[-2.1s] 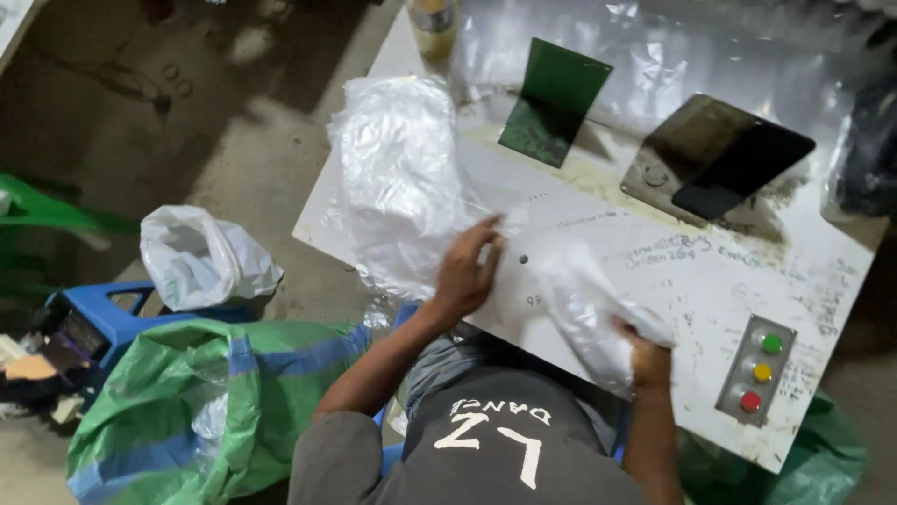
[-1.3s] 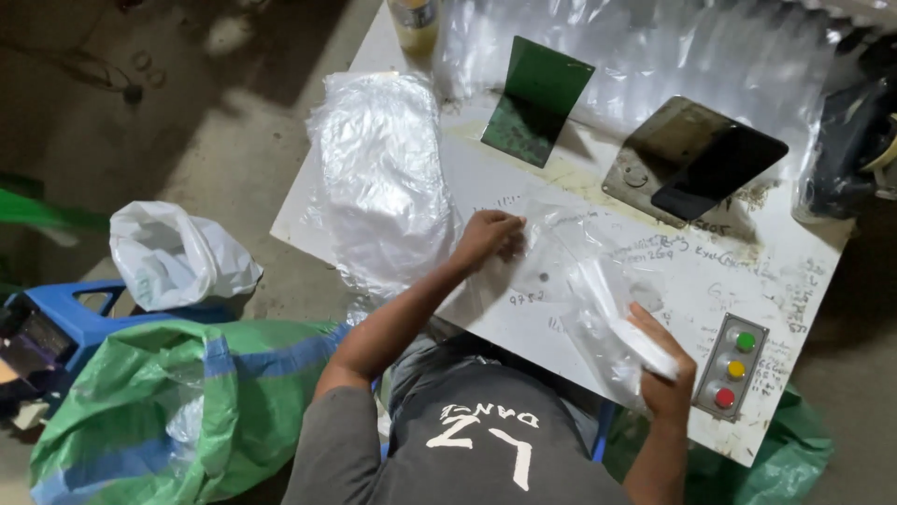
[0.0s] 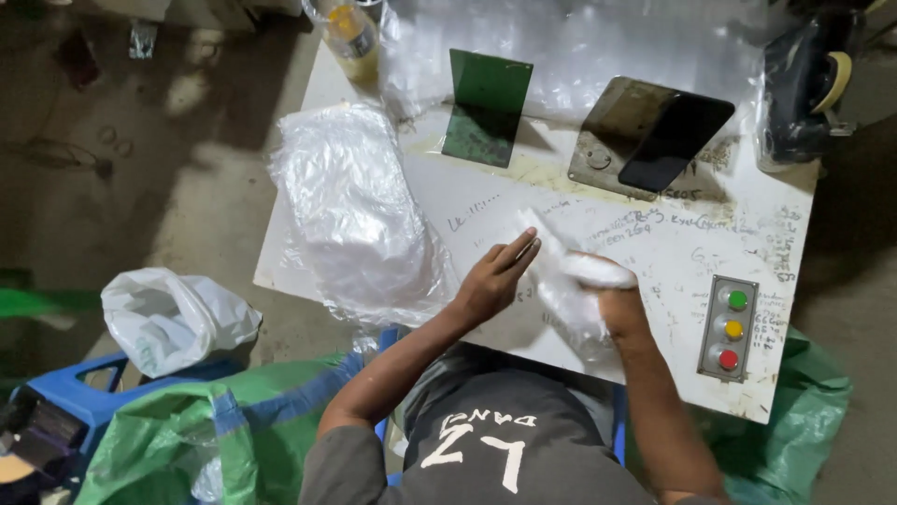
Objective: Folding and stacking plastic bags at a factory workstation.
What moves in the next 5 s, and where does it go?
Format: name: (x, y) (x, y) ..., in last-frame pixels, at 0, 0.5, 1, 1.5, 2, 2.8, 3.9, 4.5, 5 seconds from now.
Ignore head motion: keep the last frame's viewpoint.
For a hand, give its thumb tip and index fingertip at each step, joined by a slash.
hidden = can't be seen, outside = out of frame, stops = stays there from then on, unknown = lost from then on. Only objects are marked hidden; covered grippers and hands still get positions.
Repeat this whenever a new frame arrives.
folded bundle of clear plastic bags: (582, 281) (547, 251) (532, 255) (565, 272) (563, 271) (552, 334) (506, 242) (517, 231) (552, 260)
single clear plastic bag: (547, 252) (533, 237) (546, 266) (591, 273) (575, 268) (552, 334) (506, 242) (517, 231) (552, 260)
left hand: (517, 261)/(533, 248) (586, 286)/(590, 282) (616, 377)/(625, 352) (546, 277)/(554, 243) (542, 280)/(541, 251) (548, 298)/(543, 278) (497, 265)/(494, 252) (512, 256)/(508, 247) (570, 297)/(572, 285)
right hand: (566, 298)/(565, 276) (571, 281)/(573, 276) (633, 263)/(633, 252) (493, 272)/(501, 235) (589, 274)/(609, 245) (567, 293)/(577, 278) (874, 114)/(844, 142) (829, 142)/(826, 158) (746, 209)/(741, 219)

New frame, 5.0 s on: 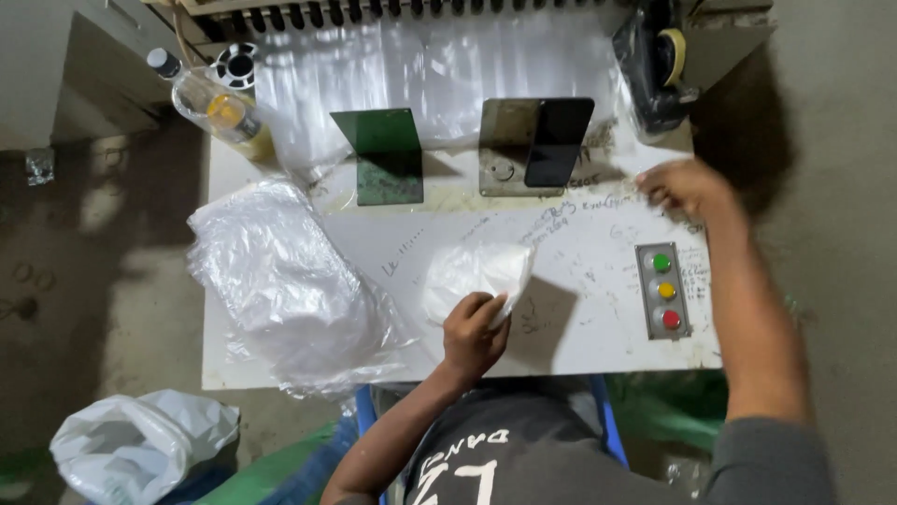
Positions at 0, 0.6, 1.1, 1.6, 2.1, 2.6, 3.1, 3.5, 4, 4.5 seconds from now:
folded bundle of clear plastic bags: (479, 278) (510, 307) (721, 277) hidden hidden hidden hidden hidden hidden hidden
stack of clear plastic bags: (336, 84) (336, 84) (336, 84) (336, 84) (336, 84) (336, 84) (352, 82) (282, 106) (474, 311) (472, 248)
stack of clear plastic bags: (519, 67) (519, 67) (519, 67) (519, 67) (519, 67) (519, 67) (543, 71) (642, 168) (612, 241) (612, 241)
single clear plastic bag: (479, 278) (510, 307) (721, 277) hidden hidden hidden hidden hidden hidden hidden
left hand: (506, 308)/(504, 297) (512, 307)/(514, 307) (506, 288)/(505, 279) (511, 308)/(511, 307) (298, 187)/(310, 185) (270, 105)/(310, 134) (331, 95)/(316, 112) (327, 189)/(307, 193) (440, 264)/(439, 259) (451, 236)/(441, 235)
right hand: (640, 181)/(640, 191) (521, 293)/(531, 274) (723, 321)/(721, 302) (774, 357)/(752, 361) (610, 152)/(621, 150) (577, 36)/(605, 55) (586, 88)/(601, 80) (643, 220)/(626, 197) (565, 249)/(512, 248) (484, 227)/(489, 228)

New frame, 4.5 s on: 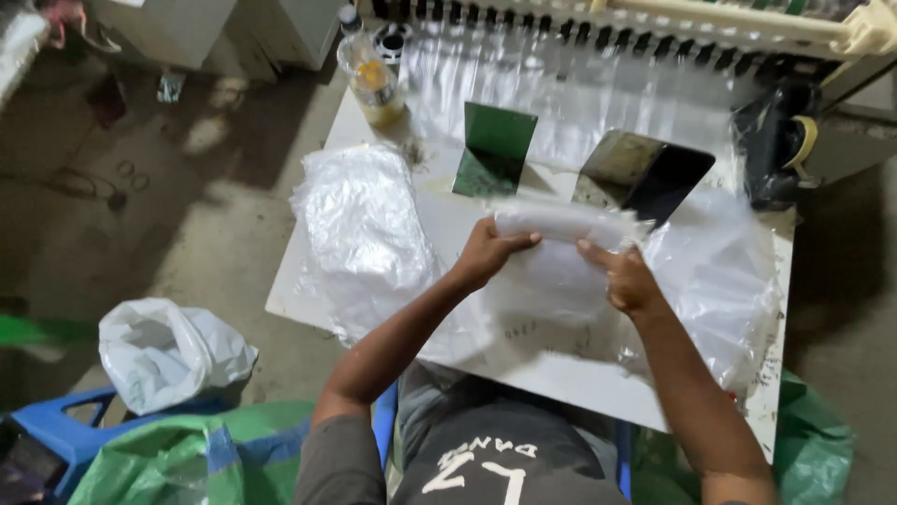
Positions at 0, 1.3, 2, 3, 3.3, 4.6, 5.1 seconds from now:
stack of clear plastic bags: (561, 260) (532, 295) (526, 311) (559, 316) (568, 316) (581, 275) (551, 255)
single clear plastic bag: hidden hidden (357, 253) (544, 270) (564, 270) (536, 259) (551, 267)
left hand: (541, 244)/(529, 241) (518, 277)/(515, 277) (375, 290)/(372, 294) (521, 253)/(514, 261) (537, 234)/(532, 239) (539, 297)/(550, 287) (591, 373)/(586, 370)
right hand: (573, 246)/(576, 249) (552, 313)/(547, 299) (542, 324)/(542, 303) (566, 357)/(561, 318) (576, 355)/(570, 317) (589, 300)/(594, 280) (593, 277)/(583, 268)

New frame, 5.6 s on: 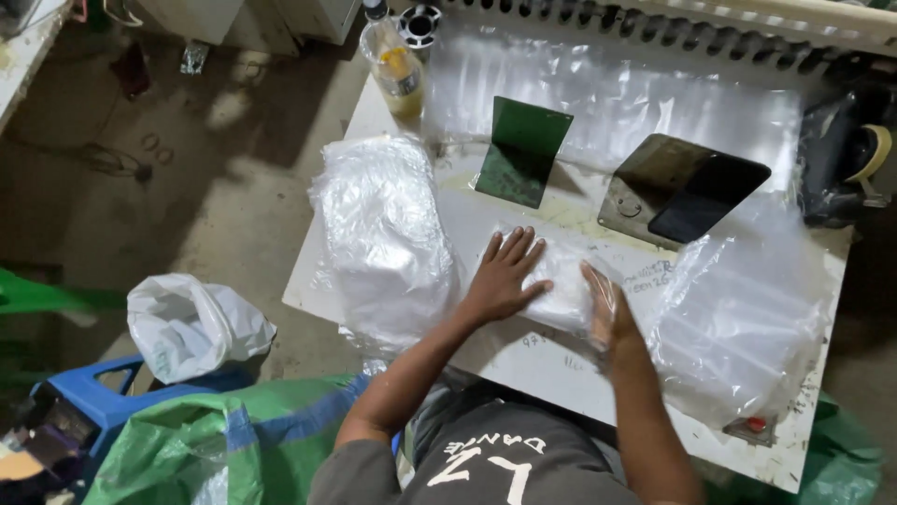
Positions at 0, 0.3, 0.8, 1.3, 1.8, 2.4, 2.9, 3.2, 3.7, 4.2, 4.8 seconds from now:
stack of clear plastic bags: (739, 316) (739, 316) (739, 316) (737, 313) (752, 328) (616, 447) (570, 454) (555, 379) (545, 275) (557, 276) (560, 279)
left hand: (554, 284)/(546, 243) (538, 260)/(540, 233) (535, 264)/(532, 232) (701, 274)/(660, 256) (740, 338)/(712, 296) (571, 413)/(576, 421) (576, 414)/(593, 413) (499, 317)/(516, 347) (515, 280)/(493, 252) (539, 273)/(541, 238) (540, 266)/(509, 228)
right hand: (590, 284)/(581, 261) (587, 257)/(586, 224) (563, 287)/(600, 250) (850, 296)/(841, 298) (745, 343)/(780, 330) (677, 473)/(603, 394) (596, 435)/(546, 410) (592, 394)/(583, 379) (566, 296)/(592, 274) (506, 262)/(514, 226) (591, 271)/(595, 271)

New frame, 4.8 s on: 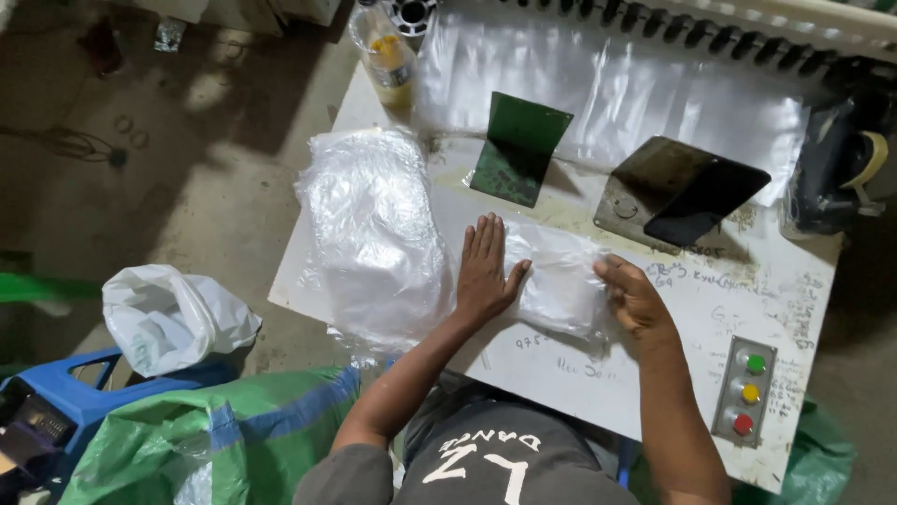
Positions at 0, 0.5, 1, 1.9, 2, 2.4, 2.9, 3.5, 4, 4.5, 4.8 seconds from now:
stack of clear plastic bags: (554, 288) (546, 332) (560, 345) (624, 349) (657, 338) (590, 327) (612, 323) (580, 266) (564, 317) (581, 317) (579, 317)
stack of clear plastic bags: (554, 278) (547, 321) (563, 337) (628, 345) (657, 338) (595, 320) (617, 321) (580, 266) (564, 317) (581, 317) (579, 317)
single clear plastic bag: hidden hidden (385, 250) (553, 310) (559, 314) (553, 300) (554, 274) (577, 259) (578, 322) (608, 323) (589, 318)
left hand: (533, 263)/(501, 222) (500, 310)/(494, 291) (420, 286)/(416, 291) (532, 284)/(533, 300) (534, 282)/(531, 291) (539, 304)/(534, 310) (555, 306)/(574, 293) (620, 370)/(623, 366) (587, 395)/(596, 364) (551, 310)/(562, 279) (556, 316)/(568, 286)
right hand: (584, 269)/(588, 269) (544, 342)/(547, 308) (568, 356)/(578, 324) (639, 386)/(655, 344) (661, 363)/(677, 341) (599, 342)/(608, 316) (610, 333)/(612, 311) (629, 301)/(615, 285) (652, 309)/(648, 292) (508, 310)/(538, 261) (585, 305)/(627, 272)

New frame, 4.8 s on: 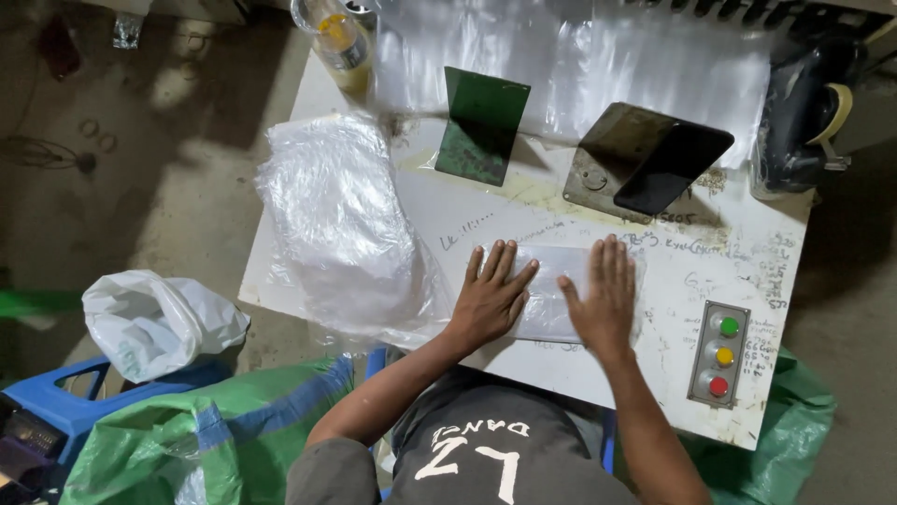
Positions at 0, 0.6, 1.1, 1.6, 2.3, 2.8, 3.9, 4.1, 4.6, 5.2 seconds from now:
stack of clear plastic bags: (549, 292) (546, 347) (538, 361) (531, 347) (510, 256) (527, 271) (532, 304) (526, 297) (846, 408) hidden
stack of clear plastic bags: (549, 292) (546, 347) (538, 361) (531, 347) (510, 256) (527, 271) (532, 304) (526, 297) (846, 408) hidden
single clear plastic bag: (561, 292) (546, 340) (538, 361) (531, 347) (510, 256) (527, 271) (532, 304) (526, 297) (846, 408) hidden
left hand: (528, 293)/(537, 262) (557, 303)/(561, 282) (548, 313)/(547, 302) (537, 312)/(531, 306) (503, 286)/(499, 276) (559, 309)/(558, 308) (502, 255)/(494, 258) (514, 281)/(502, 268) (537, 281)/(534, 262) (389, 134)/(404, 135)
right hand: (555, 279)/(596, 243) (574, 303)/(576, 299) (553, 329)/(563, 307) (668, 274)/(658, 278) (836, 167)/(824, 185) (709, 251)/(703, 247) (507, 297)/(516, 264) (519, 298)/(560, 259) (839, 419)/(864, 437) (713, 266)/(737, 257)

